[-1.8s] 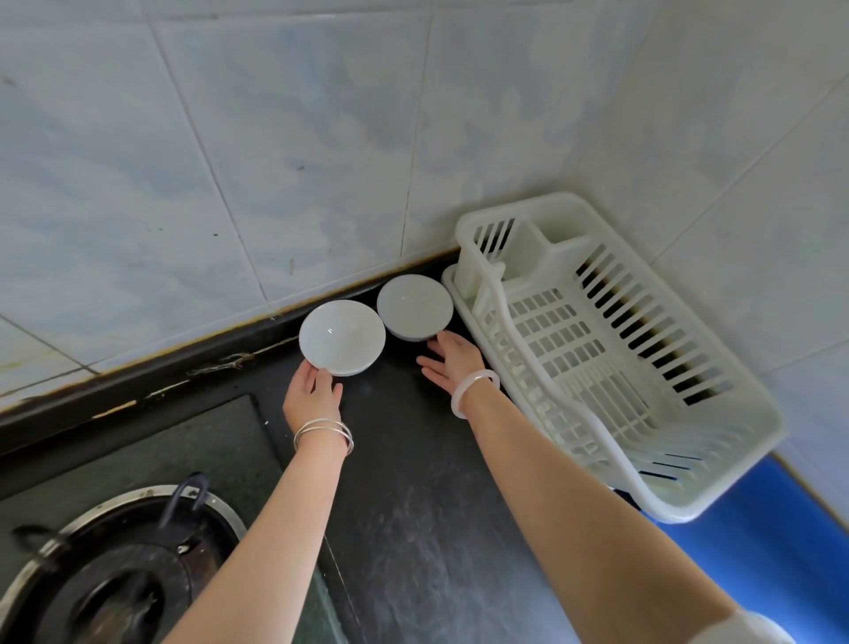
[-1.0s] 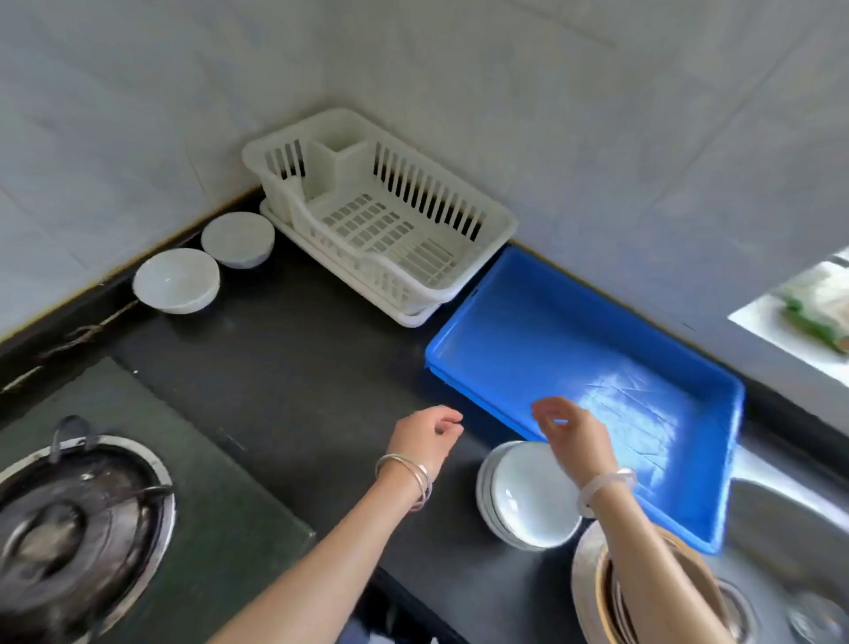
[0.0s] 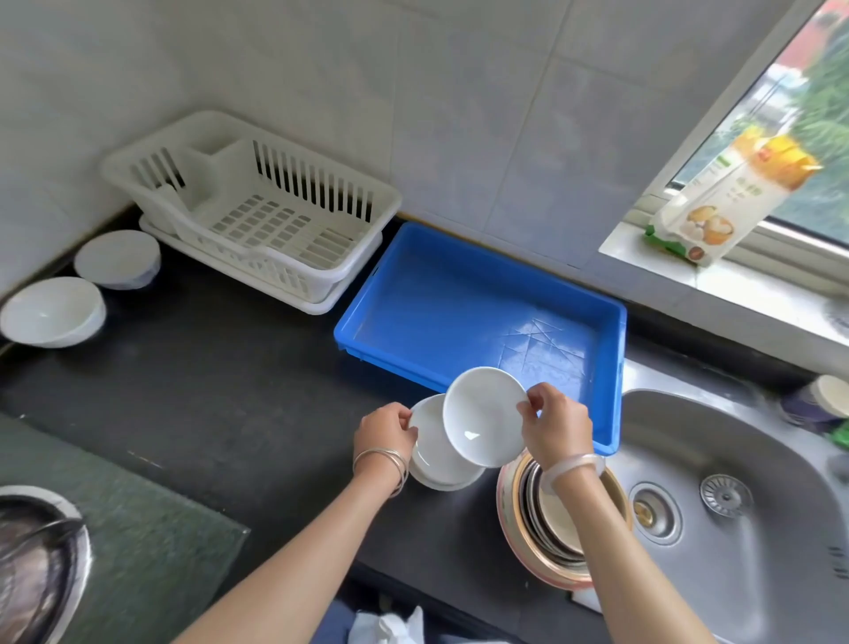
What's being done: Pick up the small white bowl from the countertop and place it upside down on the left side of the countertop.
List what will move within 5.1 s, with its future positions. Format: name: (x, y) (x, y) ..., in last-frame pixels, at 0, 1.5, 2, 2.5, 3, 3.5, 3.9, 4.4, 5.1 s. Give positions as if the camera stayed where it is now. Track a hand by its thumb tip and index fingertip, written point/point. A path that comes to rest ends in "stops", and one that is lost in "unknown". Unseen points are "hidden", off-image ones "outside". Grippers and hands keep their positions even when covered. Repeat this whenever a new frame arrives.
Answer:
small white bowl: (486, 416) (218, 318) (203, 309) (201, 306) (176, 289) stops
small white bowl: (435, 442) (145, 366) (129, 359) (126, 356) (115, 349) stops
left hand: (410, 424)/(412, 419) (108, 395)/(103, 380) (103, 388)/(93, 379) (111, 386)/(96, 382) (103, 377)/(91, 375) (103, 382)/(93, 379) (172, 385)/(164, 379) (386, 422)/(388, 410) (409, 461)/(400, 427)
right hand: (525, 400)/(527, 404) (265, 307)/(260, 315) (248, 304)/(244, 304) (236, 316)/(246, 303) (210, 300)/(217, 289) (207, 294)/(218, 288) (242, 306)/(238, 307) (452, 381)/(444, 388) (489, 426)/(491, 423)

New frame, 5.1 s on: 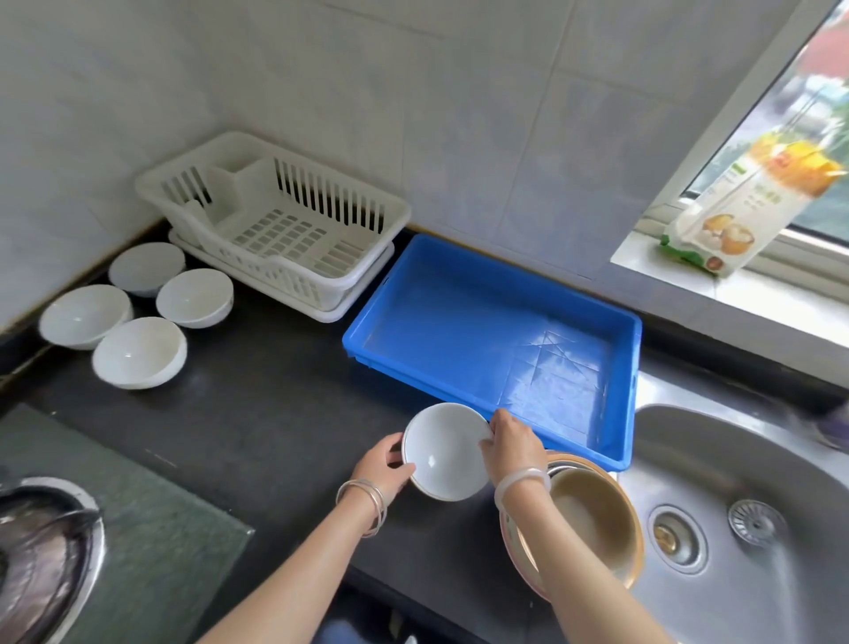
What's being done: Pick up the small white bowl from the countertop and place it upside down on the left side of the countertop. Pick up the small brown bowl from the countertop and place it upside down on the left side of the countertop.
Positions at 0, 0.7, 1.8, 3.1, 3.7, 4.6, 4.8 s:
small white bowl: (448, 451) (480, 428) (287, 347) (256, 325) stops
cream-white bowl: hidden (439, 459) (209, 396) (204, 390) stops
left hand: (411, 468)/(405, 435) (417, 464)/(413, 442) (172, 429)/(170, 416) (171, 420)/(167, 416) (246, 441)/(247, 434) (552, 493)/(555, 470) (551, 486)/(554, 471)
right hand: (494, 437)/(496, 433) (518, 429)/(518, 418) (321, 352)/(326, 340) (285, 338)/(291, 331) (320, 348)/(314, 349) (622, 526)/(631, 531) (629, 517)/(637, 523)

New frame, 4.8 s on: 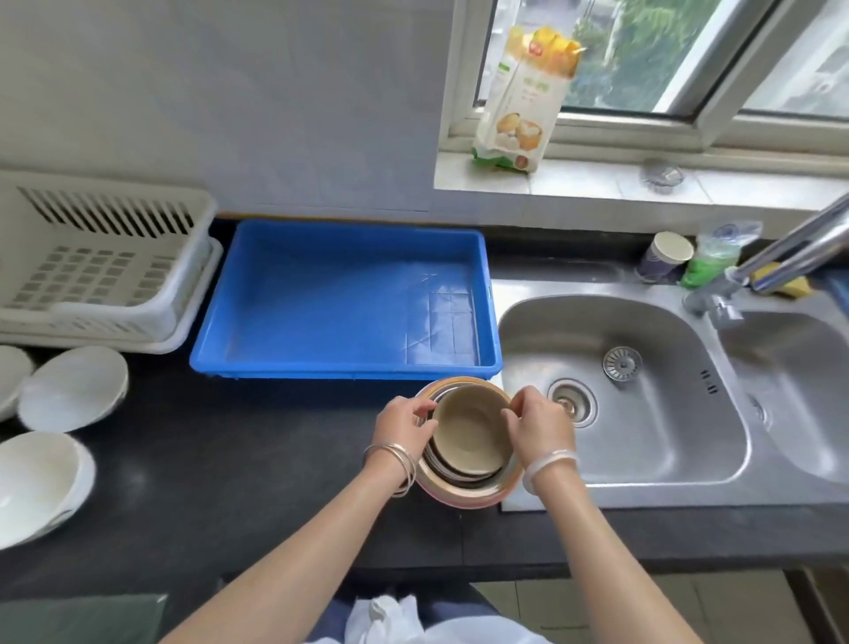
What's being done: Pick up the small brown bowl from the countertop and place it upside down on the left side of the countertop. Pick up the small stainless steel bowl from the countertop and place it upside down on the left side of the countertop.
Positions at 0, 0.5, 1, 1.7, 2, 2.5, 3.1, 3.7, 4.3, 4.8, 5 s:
small brown bowl: (472, 430) (492, 421) (449, 374) (222, 406) (178, 414) (155, 414) stops
small brown bowl: hidden (450, 441) (402, 396) (179, 476) (144, 500) (144, 497) (146, 495) (128, 501) stops
small stainless steel bowl: hidden hidden (448, 431) (448, 431) (448, 431) (448, 431) (448, 431) (448, 431) (463, 432) (478, 423) (492, 410)
left hand: (435, 414)/(436, 399) (437, 407)/(436, 412) (372, 388)/(368, 391) (129, 511)/(121, 518) (93, 540)/(85, 545) (94, 542)/(85, 546) (93, 535)/(85, 531) (200, 463)/(203, 448) (419, 427)/(422, 411) (419, 416)/(424, 417) (432, 418)/(430, 421)
right hand: (506, 409)/(514, 411) (525, 407)/(530, 408) (484, 363)/(476, 356) (267, 385)/(261, 379) (223, 399)/(220, 390) (202, 405)/(203, 393) (198, 400)/(202, 393) (337, 370)/(327, 379) (506, 412)/(493, 405) (510, 407)/(520, 413) (524, 400)/(535, 406)

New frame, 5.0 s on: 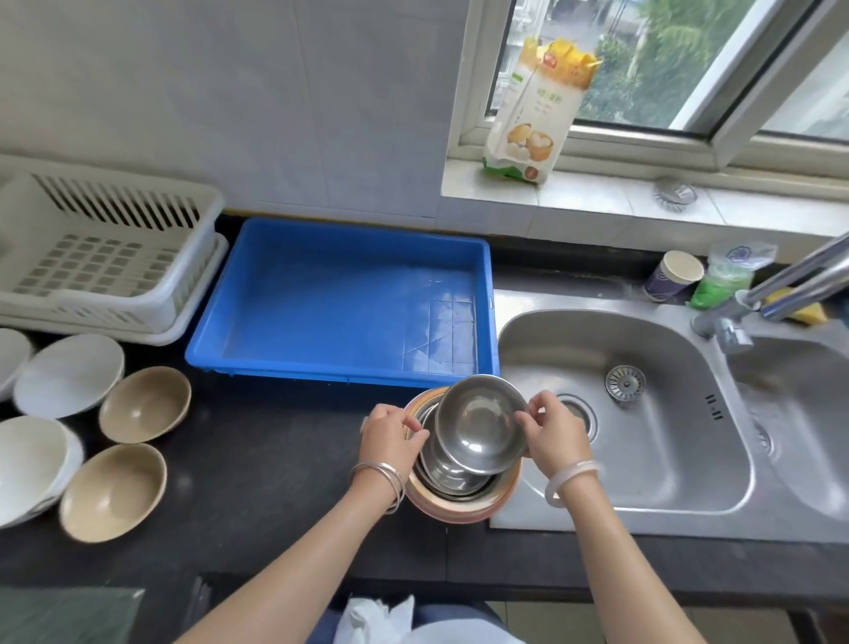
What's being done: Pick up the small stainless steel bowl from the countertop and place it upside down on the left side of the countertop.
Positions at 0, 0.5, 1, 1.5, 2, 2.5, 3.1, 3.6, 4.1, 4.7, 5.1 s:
small stainless steel bowl: (482, 424) (489, 402) (365, 386) (255, 416) (226, 415) stops
small stainless steel bowl: (448, 465) (433, 434) (316, 444) (219, 507) (210, 511) (211, 509) (202, 511) stops
small stainless steel bowl: hidden hidden (444, 438) (444, 438) (444, 438) (444, 438) (444, 438) (444, 438) (444, 438) (469, 443) (496, 436)
left hand: (422, 427)/(420, 430) (400, 419)/(398, 425) (268, 458)/(266, 465) (174, 543)/(168, 551) (165, 546)/(157, 554) (163, 540)/(158, 535) (154, 506)/(156, 485) (402, 432)/(392, 411) (414, 437)/(413, 419) (424, 424)/(412, 424) (416, 434)/(415, 415)
right hand: (518, 415)/(528, 422) (525, 398)/(523, 396) (410, 373)/(405, 369) (302, 402)/(299, 395) (272, 408)/(273, 400) (265, 409)/(267, 405) (318, 386)/(314, 384) (501, 436)/(496, 431) (493, 441)/(504, 444) (514, 436)/(518, 445) (537, 436)/(542, 443)

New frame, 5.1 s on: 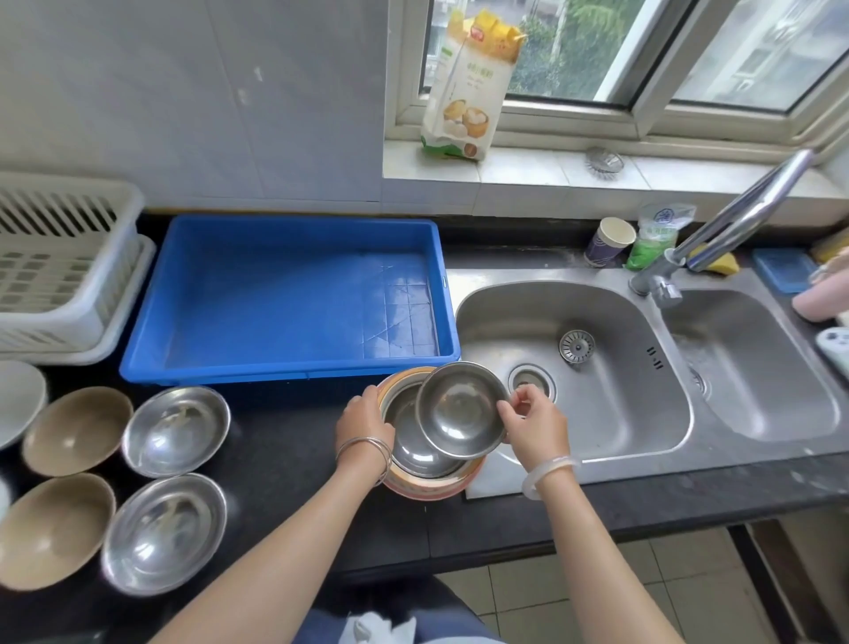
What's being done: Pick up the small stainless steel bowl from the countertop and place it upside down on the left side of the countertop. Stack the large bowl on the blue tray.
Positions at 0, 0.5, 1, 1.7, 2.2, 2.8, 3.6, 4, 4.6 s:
small stainless steel bowl: (463, 409) (471, 397) (416, 356) (285, 412) (283, 418) (273, 414) stops
small stainless steel bowl: (414, 438) (415, 424) (356, 411) (278, 513) (287, 513) (291, 510) (270, 508) stops
large orange-rimmed bowl: (427, 430) (427, 430) (427, 430) (427, 430) (427, 430) (427, 430) (424, 426) (409, 431) (392, 426)
left hand: (385, 420)/(382, 401) (383, 393)/(391, 382) (304, 393)/(315, 382) (217, 492)/(231, 482) (230, 484)/(244, 475) (227, 487)/(244, 469) (369, 425)/(365, 415) (355, 430)/(360, 421) (335, 414)/(345, 405)
right hand: (502, 405)/(508, 410) (510, 397)/(513, 397) (456, 358)/(454, 351) (330, 399)/(324, 390) (332, 412)/(321, 408) (316, 414)/(314, 400) (474, 419)/(476, 396) (463, 431)/(462, 421) (449, 439)/(445, 429)

